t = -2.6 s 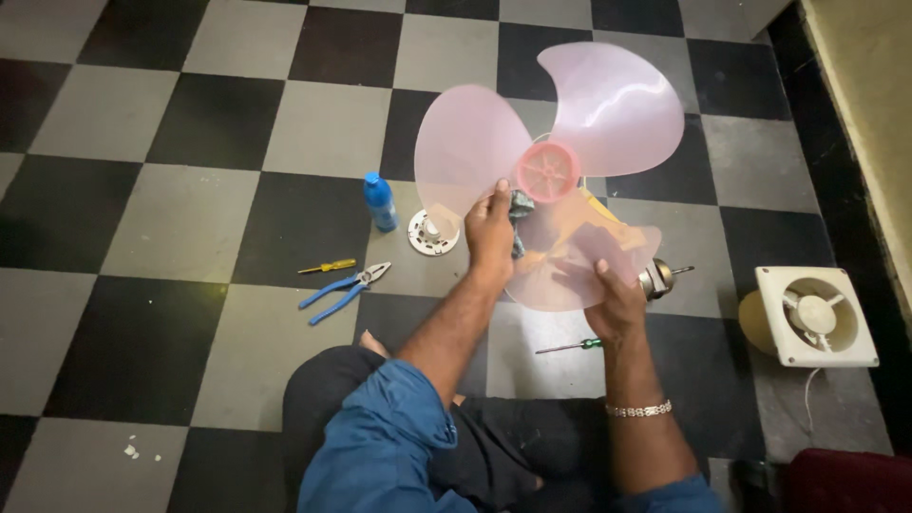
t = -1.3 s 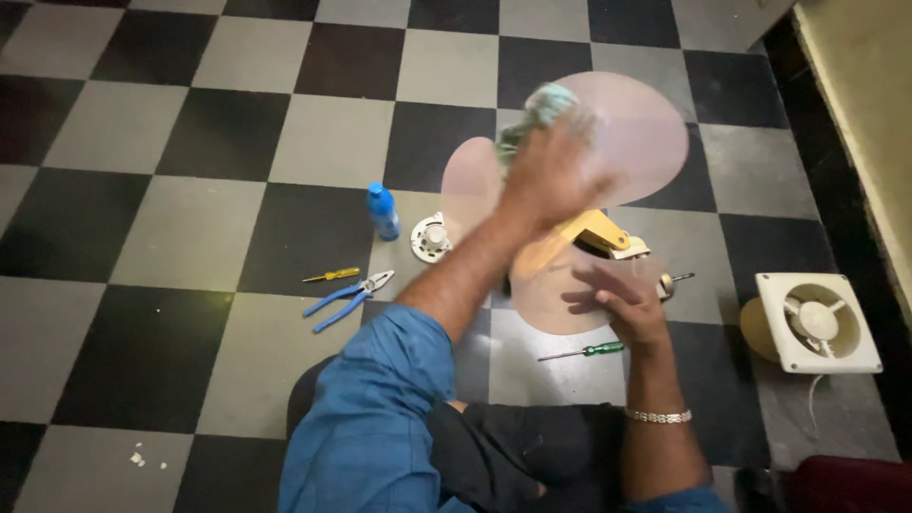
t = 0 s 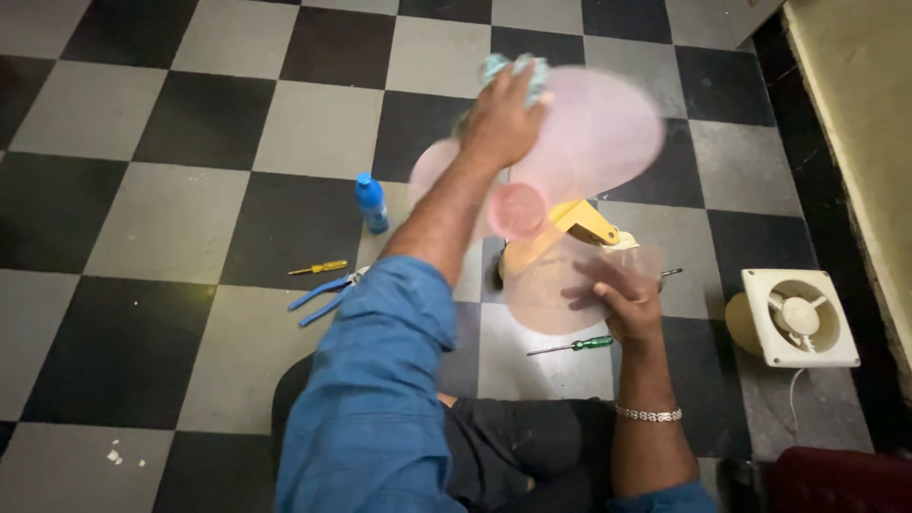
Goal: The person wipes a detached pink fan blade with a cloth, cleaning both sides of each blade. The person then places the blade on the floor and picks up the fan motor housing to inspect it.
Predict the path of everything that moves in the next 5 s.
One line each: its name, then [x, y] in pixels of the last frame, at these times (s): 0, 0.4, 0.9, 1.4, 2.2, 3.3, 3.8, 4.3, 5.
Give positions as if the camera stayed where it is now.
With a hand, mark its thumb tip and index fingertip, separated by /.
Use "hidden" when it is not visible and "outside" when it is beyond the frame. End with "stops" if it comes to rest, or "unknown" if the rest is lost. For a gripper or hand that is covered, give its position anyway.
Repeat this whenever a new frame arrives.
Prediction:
pink three-blade fan propeller: [519, 209] [555, 186] [555, 184] [570, 171] [565, 195] [550, 201] [626, 268] [606, 284] [630, 271]
teal cleaning cloth: [513, 78] [533, 124] [532, 134] [552, 202] [575, 186] [525, 160] [612, 236] [547, 281] [511, 264]
left hand: [549, 98]/[534, 55] [554, 167]/[562, 129] [555, 181]/[564, 159] [571, 244]/[601, 207] [566, 228]/[597, 176] [519, 178]/[515, 162] [602, 212]/[586, 168] [568, 243]/[561, 234] [508, 253]/[512, 240]
right hand: [599, 286]/[597, 253] [601, 277]/[603, 247] [598, 278]/[602, 245] [610, 267]/[621, 238] [619, 287]/[621, 253] [555, 289]/[563, 254] [623, 285]/[604, 264] [628, 290]/[601, 273] [649, 266]/[616, 248]

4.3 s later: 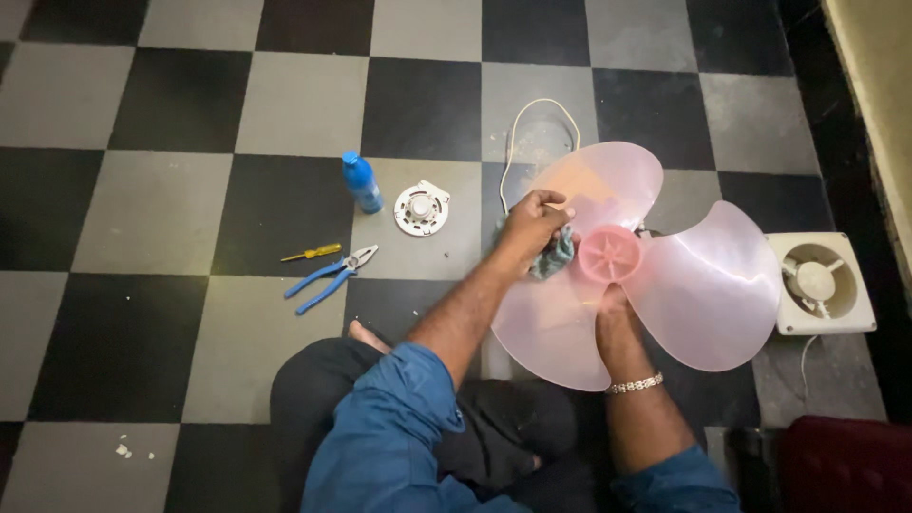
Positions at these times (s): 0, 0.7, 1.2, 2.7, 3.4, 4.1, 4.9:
pink three-blade fan propeller: [610, 254] [636, 238] [623, 255] [663, 254] [663, 255] [645, 244] [648, 241]
teal cleaning cloth: [549, 251] [510, 236] [615, 275] [645, 270] [657, 266] [636, 277] [631, 216]
left hand: [570, 211]/[563, 200] [506, 224]/[510, 210] [619, 299]/[646, 251] [651, 245]/[622, 213] [657, 256]/[658, 223] [617, 246]/[607, 231] [627, 254]/[636, 224]
right hand: [633, 260]/[605, 242] [656, 233]/[621, 214] [581, 248]/[593, 220] [653, 244]/[622, 221] [668, 238]/[635, 218] [666, 228]/[635, 211] [679, 233]/[655, 209]

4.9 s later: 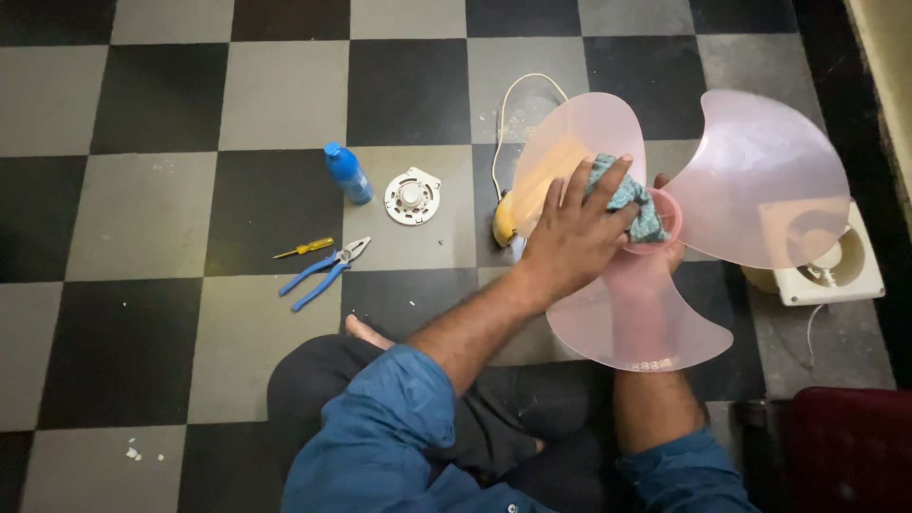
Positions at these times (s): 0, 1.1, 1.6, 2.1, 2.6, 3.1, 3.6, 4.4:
pink three-blade fan propeller: [648, 222] [648, 228] [654, 234] [659, 223] [642, 230] [636, 221] [632, 221] [633, 212]
teal cleaning cloth: [627, 200] [611, 225] [608, 233] [634, 222] [610, 295] [632, 245] [621, 253] [503, 297]
left hand: [624, 239]/[632, 207] [616, 200]/[612, 186] [617, 208]/[608, 197] [611, 236]/[628, 212] [627, 258]/[618, 257] [632, 228]/[623, 207] [619, 267]/[627, 251] [492, 306]/[492, 298]
right hand: [681, 212]/[654, 188] [671, 218]/[654, 188] [683, 218]/[666, 192] [677, 215]/[658, 193] [667, 211]/[647, 195] [650, 211]/[628, 197] [651, 205]/[627, 195] [667, 208]/[641, 190]

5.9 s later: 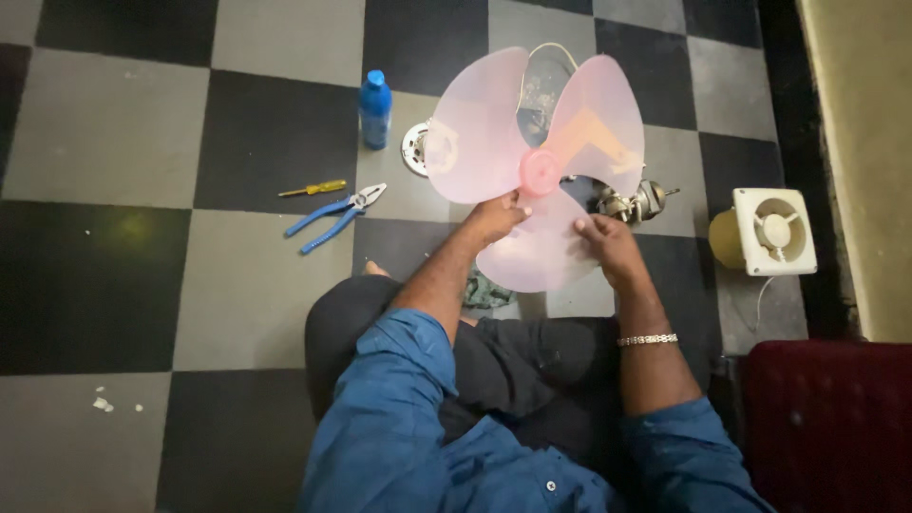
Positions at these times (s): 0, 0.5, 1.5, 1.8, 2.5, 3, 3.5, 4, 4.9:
pink three-blade fan propeller: [540, 171] [541, 176] [501, 143] [501, 148] [549, 198] [553, 199] [560, 201] [549, 195] [552, 194]
teal cleaning cloth: [487, 291] [487, 291] [480, 292] [505, 297] [560, 221] [553, 236] [563, 231] [576, 213] [579, 220]
left hand: [531, 212]/[537, 186] [536, 193]/[530, 175] [484, 148]/[484, 139] [481, 147]/[493, 158] [540, 201]/[552, 198] [539, 201]/[552, 208] [554, 211]/[558, 208] [539, 203]/[545, 205] [540, 203]/[547, 203]
right hand: [579, 221]/[572, 224] [580, 228]/[568, 229] [489, 304]/[489, 264] [523, 280]/[527, 278] [555, 222]/[567, 205] [557, 219]/[559, 208] [579, 204]/[584, 201] [552, 213]/[560, 201] [555, 216]/[560, 208]

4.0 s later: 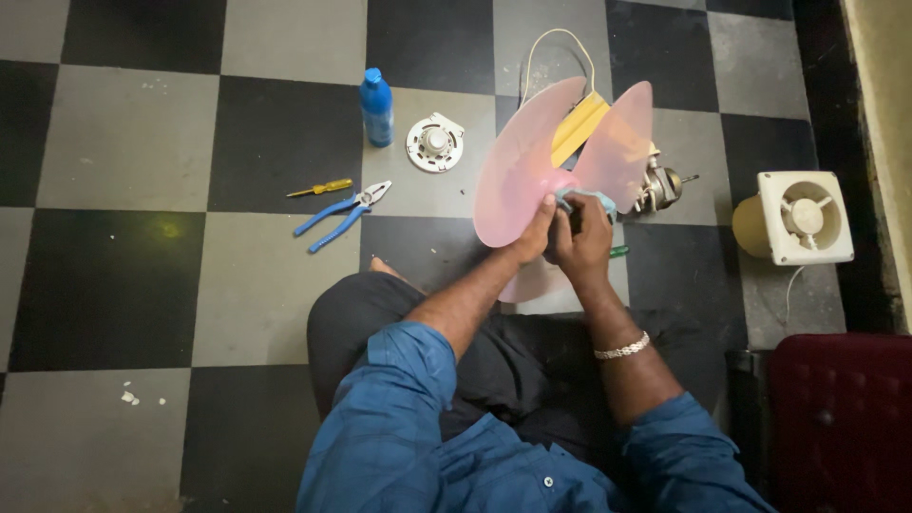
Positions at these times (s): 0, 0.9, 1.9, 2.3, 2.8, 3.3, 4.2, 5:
teal cleaning cloth: [584, 211] [588, 217] [569, 235] [565, 229] [582, 202] [568, 194] [572, 191] [578, 208]
left hand: [549, 197]/[557, 199] [550, 199]/[557, 197] [555, 204]/[566, 201] [547, 196]/[551, 188] [544, 189]/[553, 178] [544, 190]/[549, 192] [549, 190]/[552, 179] [558, 203]/[561, 191]
right hand: [560, 211]/[568, 198] [563, 213]/[569, 205] [579, 199]/[586, 196] [564, 216]/[566, 211] [548, 229]/[570, 191] [553, 220]/[570, 184] [569, 215]/[571, 187] [574, 203]/[584, 197]

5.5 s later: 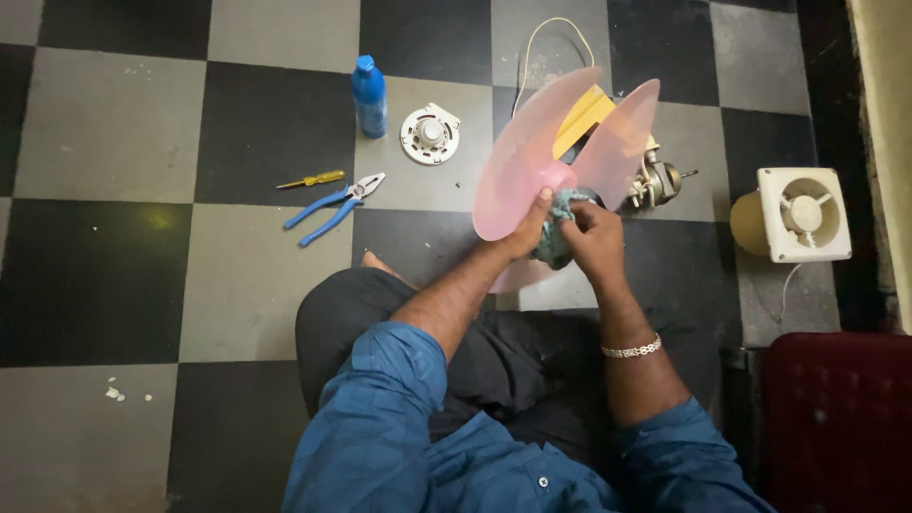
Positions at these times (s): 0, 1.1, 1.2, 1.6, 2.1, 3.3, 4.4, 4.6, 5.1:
pink three-blade fan propeller: [560, 180] [562, 175] [557, 172] [609, 205] [512, 150] [576, 199] [583, 105] [468, 40] [211, 168]
teal cleaning cloth: [561, 225] [575, 201] [568, 202] [575, 199] [583, 195] hidden [520, 259] stops
left hand: [547, 193]/[557, 195] [547, 189]/[552, 179] [547, 186]/[552, 178] [567, 224]/[582, 181] [498, 158]/[485, 139] [581, 227]/[564, 181] [526, 204]/[525, 205] [441, 176]/[447, 177] [271, 219]/[276, 211]
right hand: [560, 217]/[560, 209] [562, 207]/[564, 199] [551, 220]/[556, 204] [591, 199]/[594, 179] [566, 212]/[568, 204] [594, 225]/[579, 222] [658, 202]/[621, 189] [631, 207]/[584, 202] [389, 217]/[383, 211]

